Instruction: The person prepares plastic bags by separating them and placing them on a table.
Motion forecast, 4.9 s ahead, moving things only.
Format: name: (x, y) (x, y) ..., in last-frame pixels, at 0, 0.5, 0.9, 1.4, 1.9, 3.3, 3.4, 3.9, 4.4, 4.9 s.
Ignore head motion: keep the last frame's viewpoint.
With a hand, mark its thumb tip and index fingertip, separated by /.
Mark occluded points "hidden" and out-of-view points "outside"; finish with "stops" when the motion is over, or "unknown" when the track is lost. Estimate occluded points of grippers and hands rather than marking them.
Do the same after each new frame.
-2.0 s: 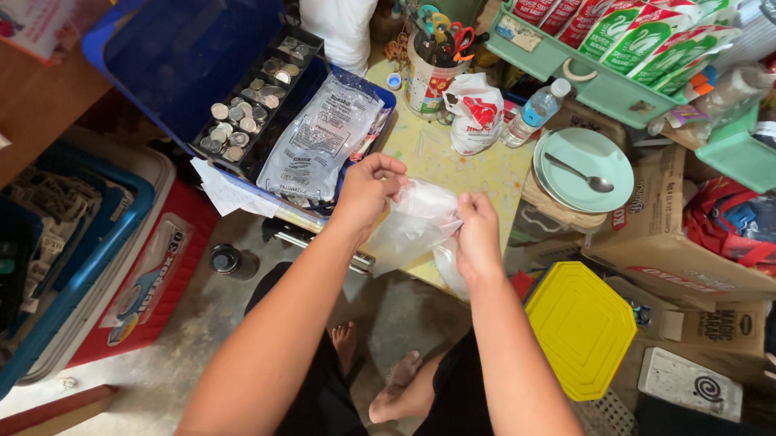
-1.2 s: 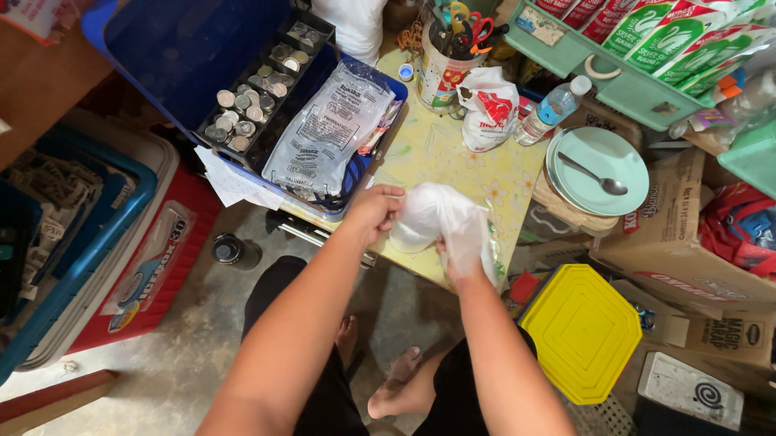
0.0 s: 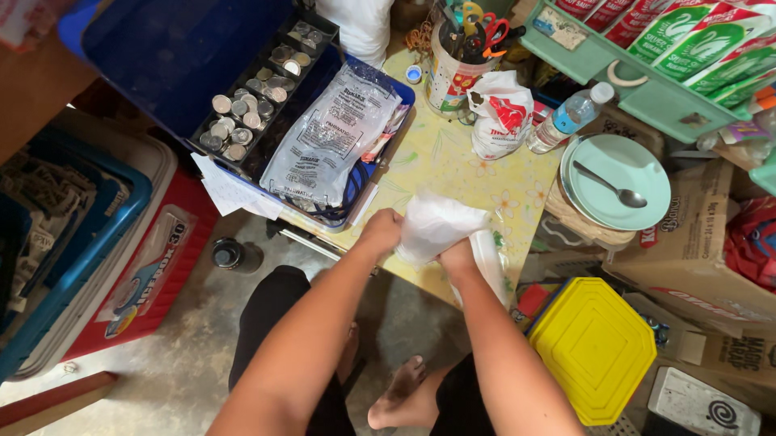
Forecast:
pack of folded plastic bags: (487, 264) (487, 264) (487, 264) (487, 264) (487, 264) (487, 264) (487, 264) (487, 264) (487, 264) (510, 284)
left hand: (403, 221)/(401, 225) (400, 225)/(393, 225) (396, 245)/(395, 230) (391, 246)/(389, 241) (419, 253)/(429, 202) (462, 326)/(466, 317) (484, 334)/(491, 325) (503, 316)/(501, 302) (505, 307)/(500, 301) (517, 330)/(516, 326)
right hand: (437, 227)/(434, 224) (446, 231)/(438, 228) (427, 263)/(438, 247) (423, 257)/(438, 243) (435, 251)/(448, 215) (535, 333)/(532, 325) (536, 338)/(532, 329) (535, 353)/(536, 344) (529, 358)/(529, 346) (500, 355)/(507, 325)

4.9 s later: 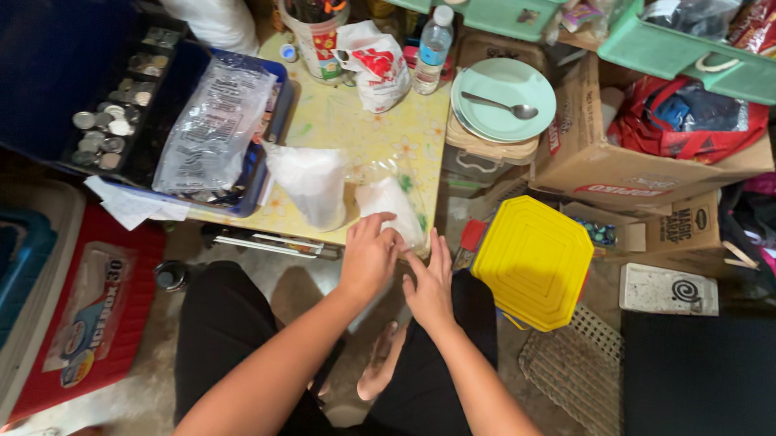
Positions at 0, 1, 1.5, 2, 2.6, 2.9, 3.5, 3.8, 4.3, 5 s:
thin clear plastic bag: hidden (287, 262) (259, 274) (279, 297) (271, 278) (262, 270) (266, 269) (285, 271) (299, 259) (316, 240)
pack of folded plastic bags: (390, 210) (334, 210) stops
left hand: (399, 248)/(397, 244) (303, 259)/(301, 254) (313, 335)/(317, 329) (247, 285)/(218, 272) (256, 237)/(259, 233) (255, 232)/(253, 238) (246, 231)/(236, 243) (282, 252)/(281, 256) (297, 221)/(296, 228) (295, 201)/(295, 211)
right hand: (408, 280)/(404, 250) (372, 260)/(370, 256) (290, 255)/(285, 243) (294, 217)/(295, 211) (320, 226)/(322, 235) (317, 236)/(324, 244) (316, 243)/(320, 248) (332, 236)/(344, 247) (355, 222)/(360, 227) (371, 215)/(373, 218)

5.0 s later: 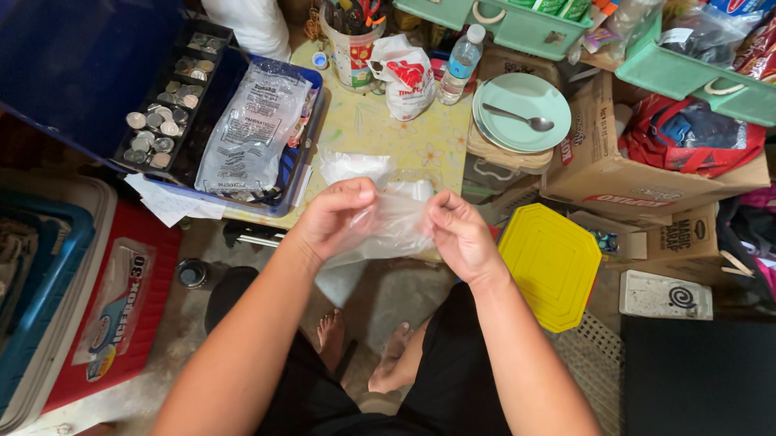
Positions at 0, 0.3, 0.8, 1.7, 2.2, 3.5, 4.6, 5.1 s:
thin clear plastic bag: (383, 230) (376, 233) (348, 186) (360, 186) stops
left hand: (368, 193)/(364, 202) (369, 219)/(363, 214) (334, 157)/(331, 160) (337, 187)/(340, 189) (336, 198)/(334, 204) (333, 222)/(330, 210) (360, 223)/(357, 192) (345, 240)/(338, 197)
right hand: (435, 209)/(435, 212) (419, 199)/(419, 202) (385, 156)/(387, 161) (377, 178)/(372, 176) (372, 198)/(366, 196) (375, 222)/(377, 214) (347, 219)/(363, 191) (357, 231)/(369, 199)

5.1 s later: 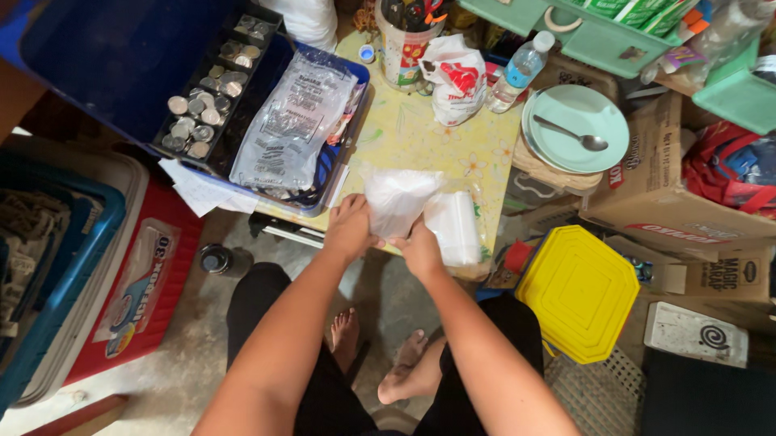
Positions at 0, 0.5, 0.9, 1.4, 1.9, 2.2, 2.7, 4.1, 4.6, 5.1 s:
thin clear plastic bag: hidden hidden hidden hidden hidden hidden hidden hidden (468, 265) (520, 273)
pack of folded plastic bags: (455, 228) (455, 228) (455, 228) (455, 228) (455, 228) (455, 228) (455, 228) (453, 222) (460, 228) (472, 257)
left hand: (378, 248)/(376, 203) (419, 274)/(422, 265) (465, 272)/(464, 254) (471, 262)/(465, 253) (470, 261)/(469, 258) (470, 259)/(473, 253) (463, 258)/(462, 248) (461, 263)/(465, 251) (464, 256)/(465, 248) (512, 241)/(503, 233)
right hand: (391, 240)/(407, 208) (492, 267)/(489, 263) (517, 284)/(514, 283) (524, 289)/(522, 285) (520, 290)/(520, 285) (508, 290)/(508, 284) (482, 289)/(490, 260) (450, 262)/(456, 243) (469, 268)/(469, 253) (550, 265)/(559, 252)

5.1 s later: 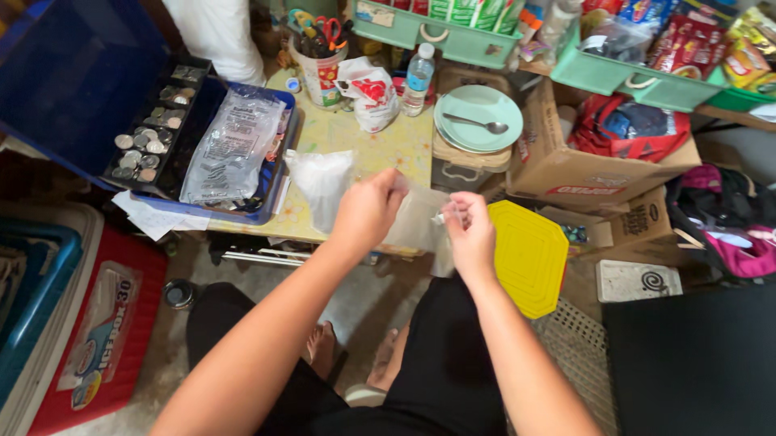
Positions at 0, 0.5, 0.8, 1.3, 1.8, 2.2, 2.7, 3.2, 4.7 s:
thin clear plastic bag: (421, 220) (456, 218) (476, 237) (486, 257) (510, 316) (489, 334) (455, 310) (402, 268) (324, 223)
left hand: (403, 191)/(396, 188) (411, 182)/(408, 187) (416, 181)/(410, 187) (413, 195)/(404, 207) (534, 317)/(567, 247) (540, 272)/(532, 261) (462, 229)/(462, 210) (395, 201)/(385, 207) (319, 166)/(313, 177)
right hand: (446, 212)/(450, 201) (524, 228)/(526, 220) (560, 245)/(562, 236) (590, 269)/(587, 264) (548, 278)/(548, 271) (545, 271)/(552, 255) (505, 243)/(502, 238) (435, 207)/(434, 206) (369, 163)/(369, 172)

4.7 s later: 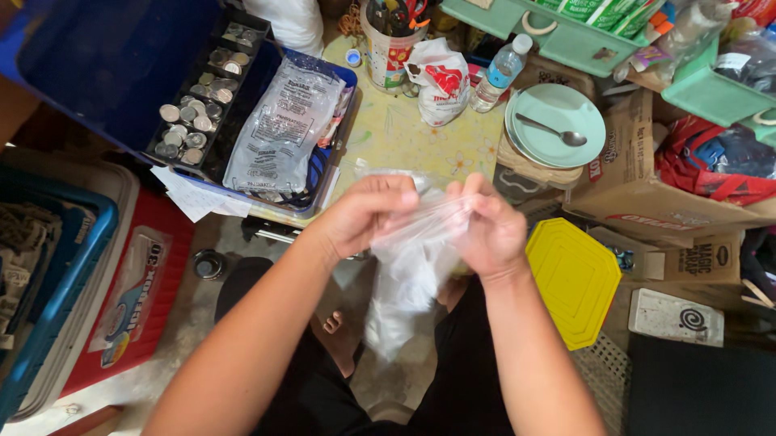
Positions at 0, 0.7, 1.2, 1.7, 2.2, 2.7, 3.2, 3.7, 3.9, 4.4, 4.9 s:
thin clear plastic bag: (410, 264) (368, 276) (353, 218) (348, 208) (397, 193) (398, 195) (395, 199) (395, 202) (393, 201) (392, 203) (384, 193)
left hand: (413, 194)/(402, 205) (400, 200)/(404, 201) (370, 174)/(366, 172) (369, 168)/(378, 172) (369, 184)/(372, 183) (364, 199)/(370, 200) (357, 202)/(361, 201) (358, 200)/(358, 204) (357, 211)/(356, 202) (356, 234)/(354, 216) (371, 230)/(358, 174)
right hand: (474, 199)/(470, 208) (456, 204)/(457, 212) (419, 180)/(418, 187) (426, 165)/(425, 172) (413, 187)/(404, 184) (400, 202)/(390, 206) (397, 209)/(391, 210) (391, 213)/(391, 213) (399, 213)/(392, 210) (388, 238)/(397, 222) (390, 218)/(405, 169)

